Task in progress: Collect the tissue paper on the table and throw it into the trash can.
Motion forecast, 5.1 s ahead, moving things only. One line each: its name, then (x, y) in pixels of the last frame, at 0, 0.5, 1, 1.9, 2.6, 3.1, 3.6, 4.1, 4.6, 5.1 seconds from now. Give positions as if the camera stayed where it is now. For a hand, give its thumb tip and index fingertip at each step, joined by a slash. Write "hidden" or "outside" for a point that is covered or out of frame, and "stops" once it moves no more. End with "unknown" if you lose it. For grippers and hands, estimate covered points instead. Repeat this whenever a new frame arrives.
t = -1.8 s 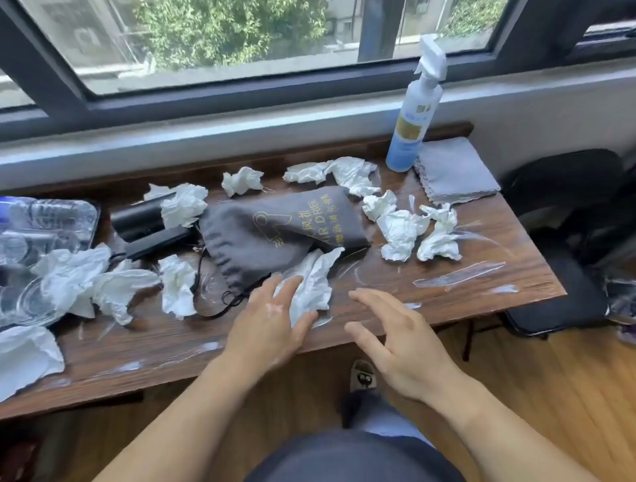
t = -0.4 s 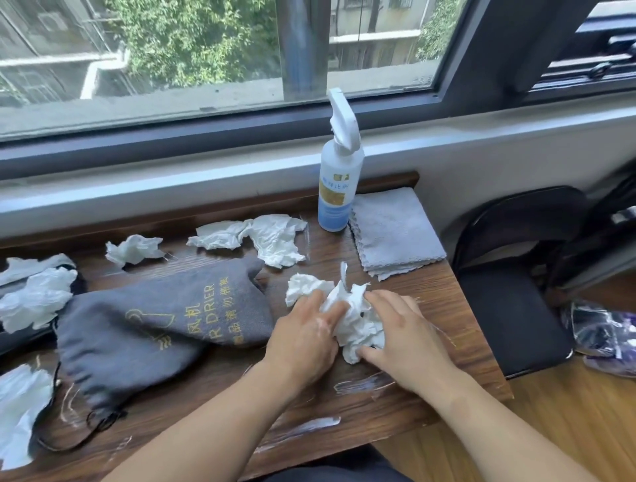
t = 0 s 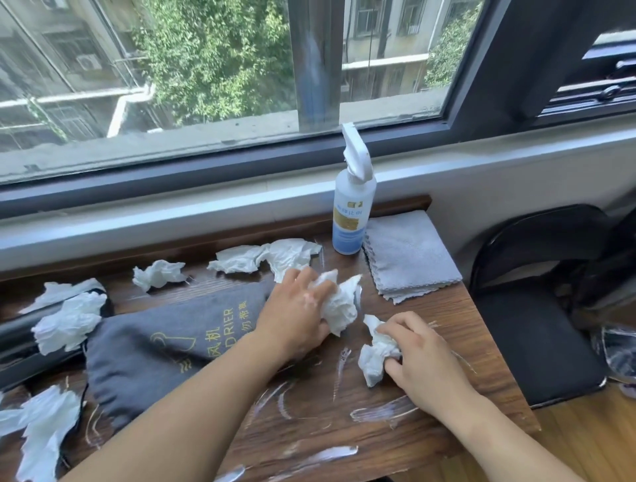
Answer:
crumpled white tissue wad: (336, 301) (331, 288) (309, 273) (115, 308) (51, 376) (26, 413) (20, 421) (67, 402) (16, 404) (82, 394)
crumpled white tissue: (378, 352) (386, 339) (374, 324) (253, 250) (182, 272) (100, 294) (81, 287) (5, 324) outside (147, 324)
crumpled white tissue: (237, 259) (237, 259) (237, 259) (237, 259) (199, 280) hidden hidden hidden hidden hidden
small crumpled white tissue: (159, 274) (159, 274) (159, 274) (159, 274) (159, 274) (139, 287) hidden hidden hidden hidden
crumpled white tissue: (69, 322) (69, 322) (69, 322) (69, 322) (69, 322) (69, 322) (69, 322) (62, 334) hidden hidden
left hand: (327, 318)/(332, 286) (328, 307)/(329, 274) (305, 285)/(307, 249) (122, 262)/(123, 286) (56, 344)/(42, 313) (37, 366)/outside (31, 377)/outside (65, 365)/(45, 333) (29, 373)/(25, 333) (85, 380)/(119, 304)
right hand: (390, 355)/(375, 329) (396, 351)/(384, 319) (384, 338)/(373, 306) (272, 261)/(266, 234) (211, 271)/(217, 263) (142, 296)/(120, 264) (127, 282)/(118, 263) (61, 335)/(56, 298) (22, 337)/(36, 303) (181, 337)/(197, 303)

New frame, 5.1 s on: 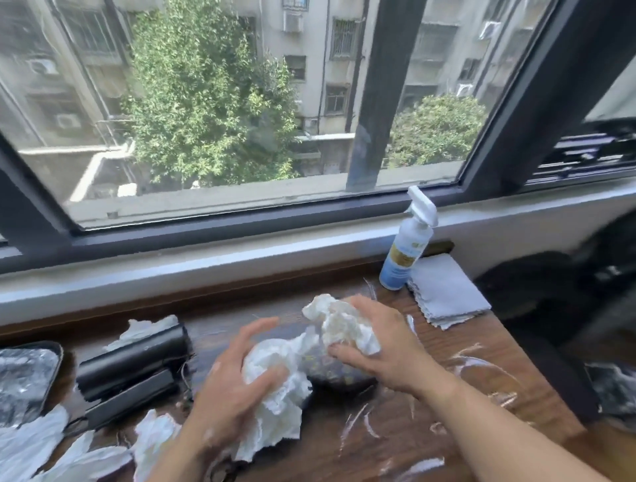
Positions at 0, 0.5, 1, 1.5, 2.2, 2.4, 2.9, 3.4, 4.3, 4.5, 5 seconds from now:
crumpled white tissue wad: (275, 390) (587, 399) outside outside outside outside outside (619, 374) outside outside hidden
left hand: (288, 373)/(283, 318) (606, 402)/(556, 342) outside outside outside outside outside (611, 363)/(608, 366) outside outside outside/(578, 433)
right hand: (330, 345)/(333, 318) (582, 448)/(583, 378) outside outside outside outside outside (626, 390)/(627, 374) outside outside outside/(621, 400)

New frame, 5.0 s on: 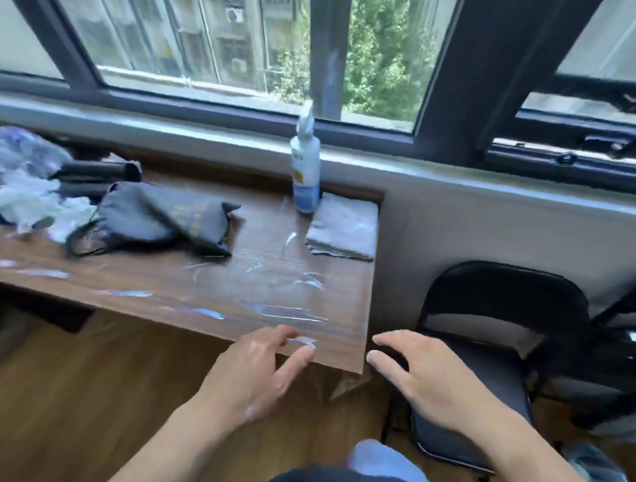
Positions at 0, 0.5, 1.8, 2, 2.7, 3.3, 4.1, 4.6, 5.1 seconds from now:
crumpled white tissue: (72, 217) (72, 217) (59, 216) (65, 219) (28, 205) hidden hidden hidden hidden
crumpled white tissue: (38, 211) (38, 211) (38, 211) (45, 209) (16, 212) hidden hidden hidden hidden
crumpled white tissue wad: (22, 191) (22, 191) (2, 175) (12, 182) (12, 193) outside outside outside outside
left hand: (310, 348)/(301, 332) (123, 290)/(131, 297) (34, 208)/(24, 173) (38, 207)/(33, 176) (9, 201)/(11, 175) outside outside outside outside
right hand: (369, 355)/(367, 336) (172, 275)/(198, 277) (27, 225)/(50, 196) (38, 221)/(60, 191) (16, 200)/(14, 186) outside outside outside outside

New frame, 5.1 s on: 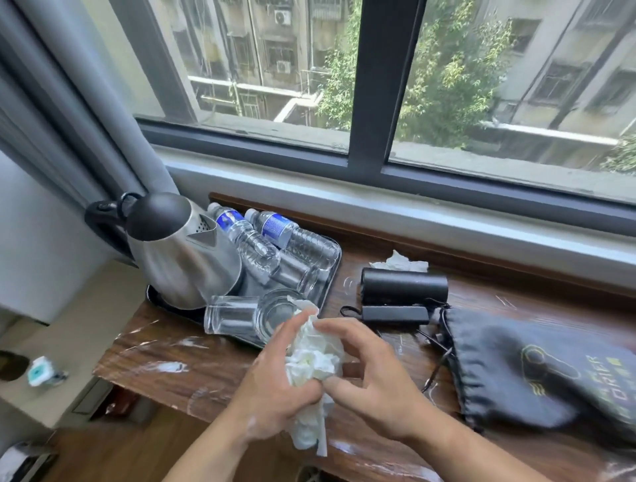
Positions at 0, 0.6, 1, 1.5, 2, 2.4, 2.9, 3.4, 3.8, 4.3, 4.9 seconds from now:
small white tissue: (399, 263) (386, 262) (400, 268) (421, 276) outside outside outside outside outside outside outside
crumpled white tissue wad: (313, 373) (350, 338) (345, 336) (359, 345) (568, 475) outside outside outside outside outside outside
left hand: (325, 388)/(321, 310) (354, 350)/(356, 300) (344, 351)/(351, 300) (360, 357)/(369, 302) outside/(632, 430) outside outside outside outside outside outside
right hand: (330, 379)/(312, 326) (389, 253)/(388, 257) (362, 260)/(393, 283) (413, 291)/(418, 270) outside outside unknown

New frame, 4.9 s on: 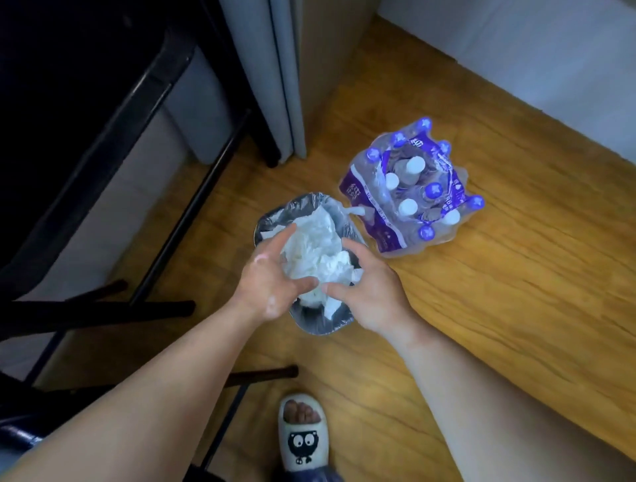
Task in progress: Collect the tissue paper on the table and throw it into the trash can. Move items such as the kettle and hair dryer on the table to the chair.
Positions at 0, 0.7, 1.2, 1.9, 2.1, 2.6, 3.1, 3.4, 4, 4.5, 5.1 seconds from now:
left hand: (318, 282)/(296, 224) outside unknown
right hand: (321, 287)/(339, 241) outside/(274, 452) unknown

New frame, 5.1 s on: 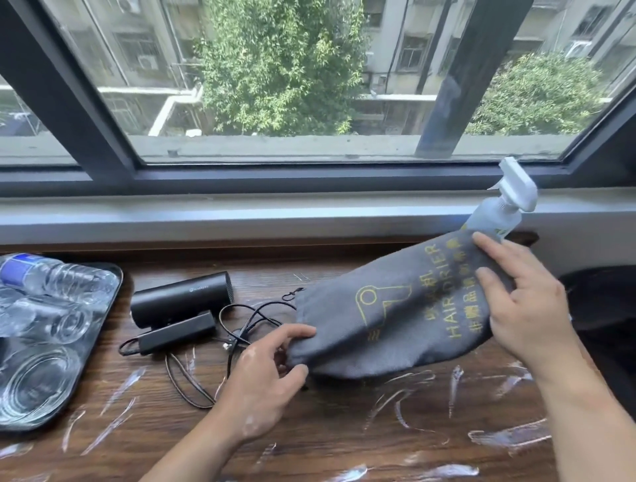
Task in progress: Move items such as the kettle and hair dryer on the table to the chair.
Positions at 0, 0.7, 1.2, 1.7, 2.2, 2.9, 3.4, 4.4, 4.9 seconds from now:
gray hair dryer pouch: (397, 310) (251, 297) (277, 374) (285, 365) (183, 269) outside outside (21, 343) (21, 343)
left hand: (298, 370)/(318, 338) (121, 305)/(117, 262) (190, 398)/(182, 352) (193, 392)/(207, 329) (38, 298)/(10, 204) outside outside outside outside/(47, 474)
right hand: (482, 272)/(474, 238) (331, 290)/(344, 235) (336, 406)/(365, 322) (341, 397)/(343, 331) (274, 314)/(271, 228) (77, 296)/(9, 248) (66, 275)/(22, 255) (163, 387)/(214, 336) (180, 406)/(173, 395)

